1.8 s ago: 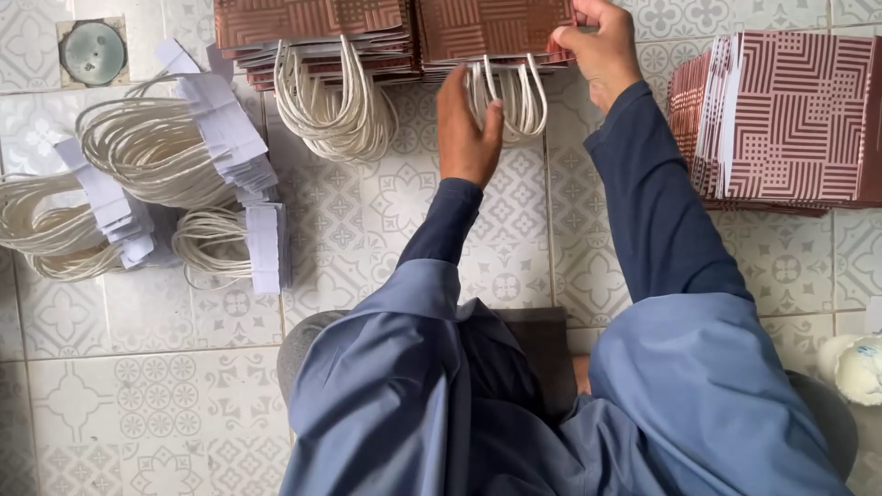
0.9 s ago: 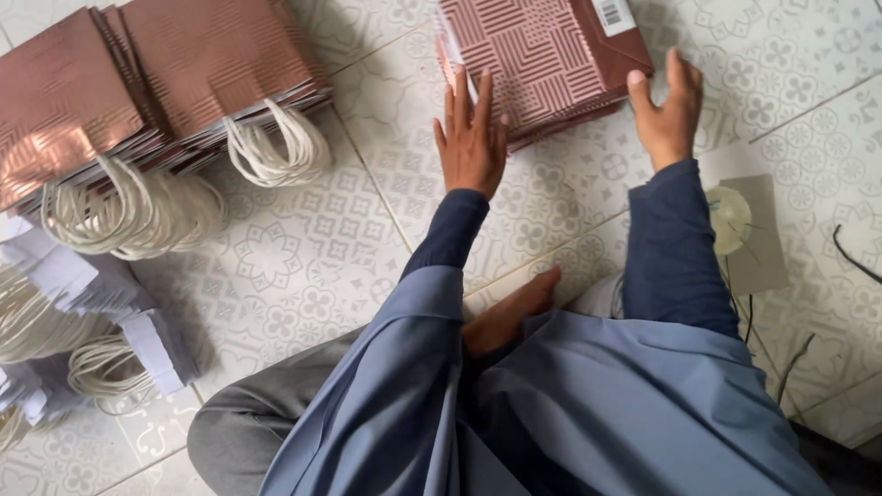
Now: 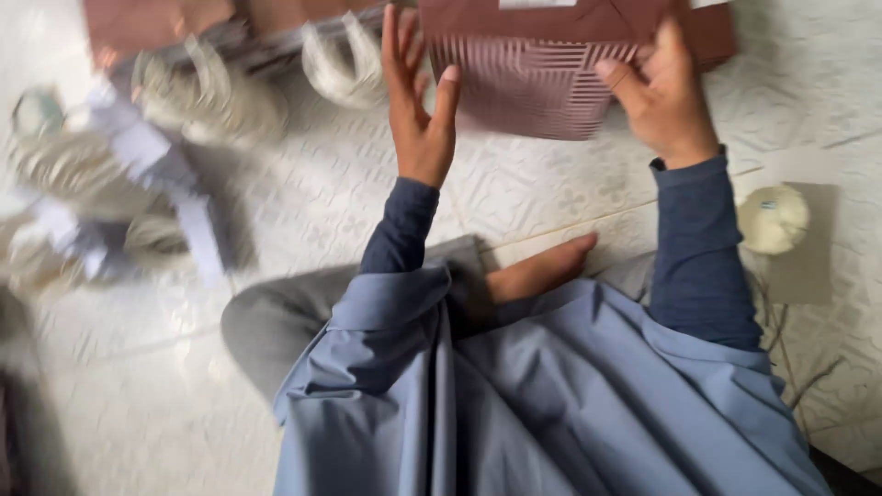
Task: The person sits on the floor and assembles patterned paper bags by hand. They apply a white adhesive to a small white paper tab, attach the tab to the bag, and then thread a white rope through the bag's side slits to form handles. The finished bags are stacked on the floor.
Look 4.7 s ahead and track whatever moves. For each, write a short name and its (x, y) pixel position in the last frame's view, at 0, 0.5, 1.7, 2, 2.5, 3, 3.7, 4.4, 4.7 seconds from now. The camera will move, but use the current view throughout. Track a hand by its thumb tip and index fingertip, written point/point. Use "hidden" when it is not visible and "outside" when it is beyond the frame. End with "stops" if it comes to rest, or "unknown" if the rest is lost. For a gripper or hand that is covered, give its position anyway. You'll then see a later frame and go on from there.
pink patterned paper bag: (540, 58) (436, 182) (421, 181) stops
white rope handle with paper tab: hidden hidden hidden (174, 256) (476, 179) (571, 170) (563, 176) (568, 182) (570, 182)
white rope handle with paper tab: hidden hidden hidden (175, 262) (471, 187) hidden hidden hidden hidden
thin glue brush: hidden hidden hidden hidden hidden (809, 244) (797, 238) (640, 165) (633, 174)
left hand: (449, 69)/(386, 16) (386, 236)/(374, 228) (153, 275)/(124, 274) (115, 283)/(105, 279) (412, 186)/(411, 176) (548, 208)/(576, 165) (557, 211)/(586, 163) (568, 210)/(580, 162) (573, 208)/(581, 162)
right hand: (599, 59)/(620, 25) (432, 134)/(408, 111) (205, 256)/(205, 231) (204, 251)/(203, 223) (524, 188)/(530, 160) (843, 282)/outside (806, 252)/(813, 242) (661, 167)/(654, 153) (658, 173)/(652, 172)

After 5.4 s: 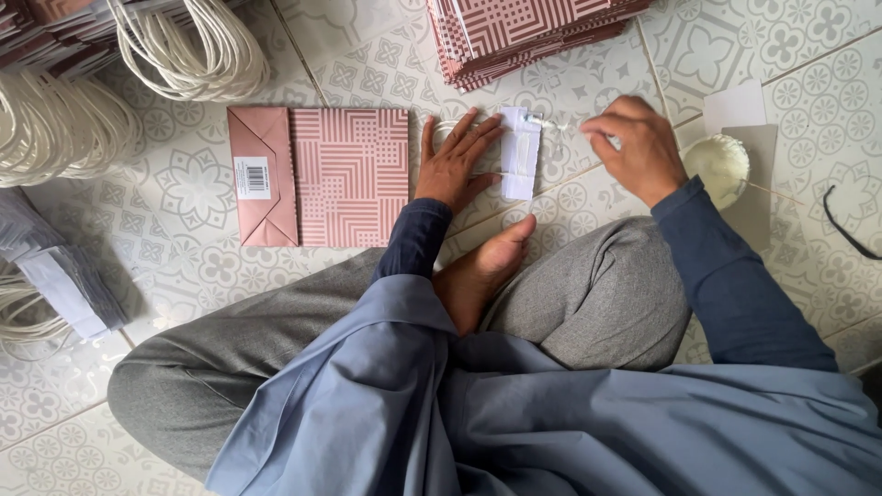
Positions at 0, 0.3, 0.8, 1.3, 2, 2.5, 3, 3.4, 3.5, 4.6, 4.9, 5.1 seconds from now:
white rope handle with paper tab: (493, 150) (492, 150) (495, 151) (556, 141) (605, 124) stops
thin glue brush: (566, 127) (559, 172) (568, 192) (681, 116) (755, 199) (735, 204) (554, 140) (553, 145) (559, 178) (556, 120) (569, 164) (657, 149)
left hand: (501, 180)/(502, 129) (501, 180)/(502, 129) (496, 179)/(502, 132) (549, 172)/(566, 121) (487, 185)/(497, 149) (497, 183)/(496, 142) (500, 183)/(492, 132) stops
right hand: (594, 135)/(585, 129) (593, 171)/(580, 172) (592, 189)/(582, 194) (695, 145)/(701, 135) (788, 221)/(772, 211) (769, 223)/(754, 216) (582, 126)/(576, 131) (588, 151)/(577, 148) (586, 173)/(582, 178) (597, 114)/(575, 112) (603, 161)/(591, 159) (689, 177)/(680, 161)

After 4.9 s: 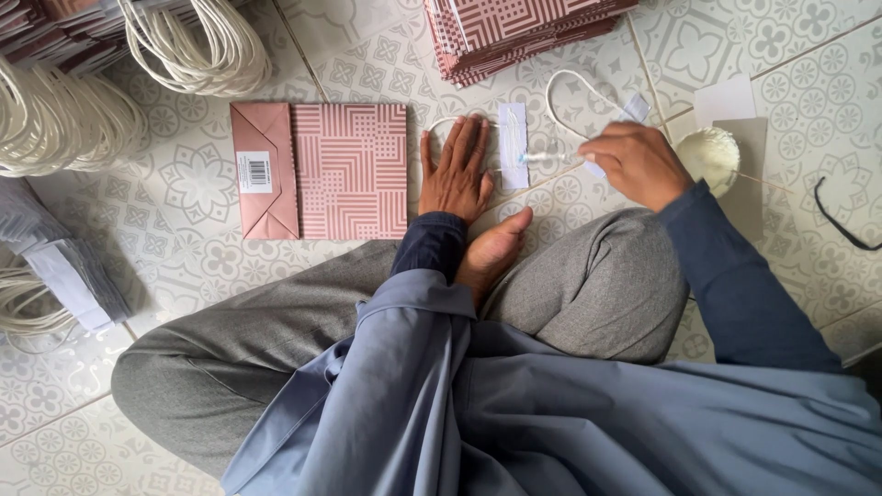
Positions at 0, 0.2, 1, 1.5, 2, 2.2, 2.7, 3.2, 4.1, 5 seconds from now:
white rope handle with paper tab: (484, 146) (484, 145) (488, 168) (490, 187) (488, 186) (498, 185) (540, 141) (479, 138) (417, 168) (415, 171)
thin glue brush: (560, 157) (643, 139) (725, 191) (723, 196) (711, 184) stops
left hand: (489, 174)/(488, 122) (489, 173)/(485, 121) (495, 194)/(480, 147) (502, 216)/(478, 165) (499, 224)/(477, 169) (489, 217)/(491, 171) (492, 232)/(466, 182) (399, 183)/(352, 137) (368, 173)/(346, 142) (383, 174)/(363, 148)
right hand: (593, 153)/(582, 152) (675, 166)/(665, 151) (747, 210)/(727, 204) (722, 215)/(757, 200) (747, 191)/(754, 225) (732, 192)/(736, 175) (512, 139)/(517, 129) (482, 125)/(479, 107) (429, 132)/(413, 137) (428, 131)/(411, 142)

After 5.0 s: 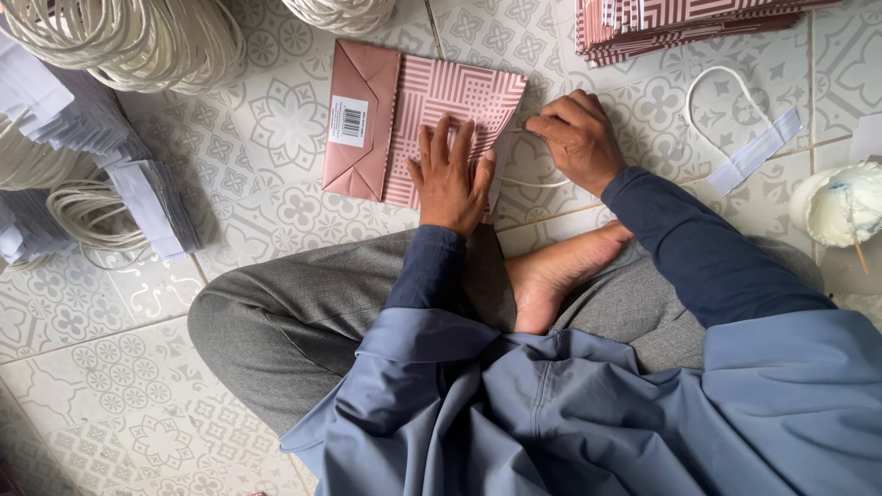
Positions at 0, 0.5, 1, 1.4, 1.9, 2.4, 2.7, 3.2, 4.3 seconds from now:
pink patterned paper bag: (422, 131) (421, 132) (426, 130) (418, 122) (411, 124) (416, 161) (398, 187) (466, 149) (434, 115)
white rope handle with paper tab: (740, 128) (740, 128) (740, 128) (740, 128) (740, 128) (740, 128) (740, 128) (740, 128) (604, 182)
white rope handle with paper tab: (522, 158) (523, 158) (528, 157) (527, 151) (537, 154) (538, 187) (567, 193) (567, 215) (521, 163)
left hand: (490, 157)/(472, 123) (495, 158)/(483, 125) (515, 132)/(490, 123) (523, 122)/(514, 76) (526, 124)/(507, 76) (459, 154)/(463, 135) (383, 205)/(386, 153) (489, 229)/(461, 186) (483, 172)/(469, 133)
right hand: (549, 117)/(529, 126) (546, 117)/(527, 127) (536, 121)/(530, 130) (540, 115)/(529, 112) (523, 78)/(514, 68) (513, 112)/(516, 101) (535, 196)/(519, 178) (734, 96)/(763, 79) (621, 179)/(617, 160)

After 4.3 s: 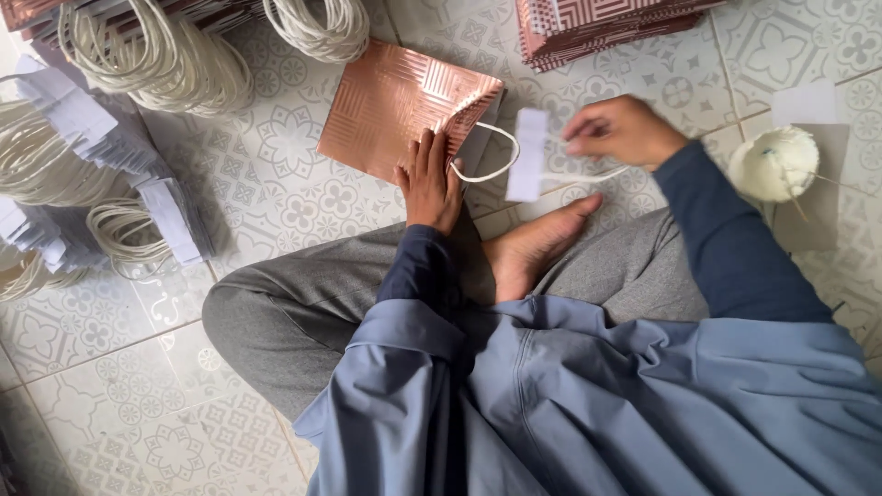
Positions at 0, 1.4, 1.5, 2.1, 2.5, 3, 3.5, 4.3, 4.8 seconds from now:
white rope handle with paper tab: (554, 157) (489, 164) (488, 163) (489, 166) (491, 166) (489, 166) (476, 174) stops
white rope handle with paper tab: (485, 152) (487, 158) (488, 158) (489, 160) (494, 164) (488, 157) (479, 169) stops
left hand: (454, 164)/(440, 133) (462, 168)/(442, 138) (462, 170)/(443, 139) (464, 171)/(443, 139) (489, 212)/(452, 144) (445, 114)/(425, 81) (442, 122)/(427, 87) (465, 166)/(429, 134) (469, 170)/(424, 131)
right hand: (568, 153)/(563, 139) (501, 148)/(505, 144) (500, 149)/(504, 146) (502, 151)/(502, 149) (503, 152)/(503, 150) (502, 149)/(502, 147) (458, 84)/(452, 59) (456, 75)/(461, 36) (442, 60)/(441, 13)

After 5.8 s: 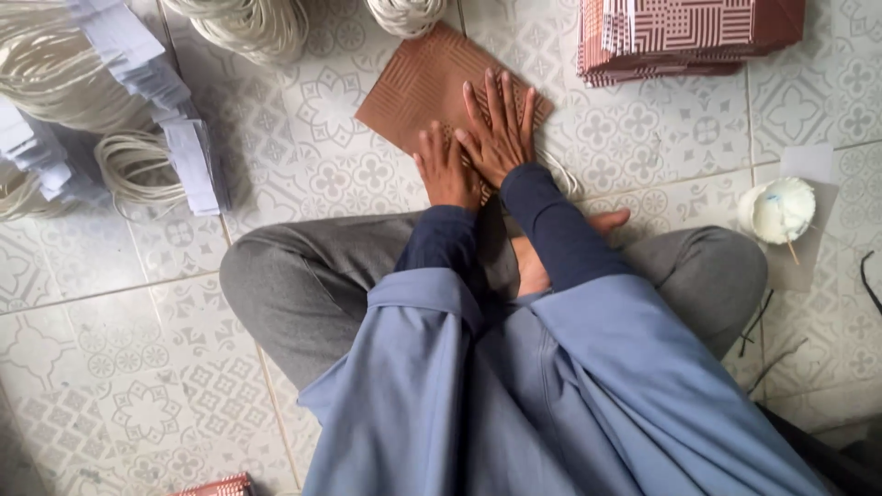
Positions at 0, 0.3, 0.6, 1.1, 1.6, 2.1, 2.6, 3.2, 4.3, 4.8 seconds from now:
pink patterned paper bag: (453, 110) (454, 101) (454, 118) (402, 8) outside outside stops
white rope handle with paper tab: (551, 169) (542, 166) (554, 174) (504, 171) outside outside outside outside hidden hidden
white rope handle with paper tab: (555, 165) (545, 162) (559, 168) (510, 165) outside outside outside outside hidden hidden
pink patterned paper bag: (696, 22) (696, 22) (696, 22) (696, 22) (696, 22) (696, 22) (696, 22) outside (404, 136) (382, 130)
left hand: (466, 165)/(457, 130) (460, 175)/(430, 167) (485, 179)/(462, 164) (384, 134)/(378, 98) outside outside (628, 32)/outside (618, 47)/outside (396, 153)/(367, 153) (139, 216)/(84, 214)
right hand: (458, 128)/(466, 84) (548, 63)/(559, 35) (519, 99)/(520, 91) (530, 55)/outside outside outside (816, 38)/(850, 21) (770, 1)/outside (435, 77)/(425, 57) (211, 166)/(198, 137)

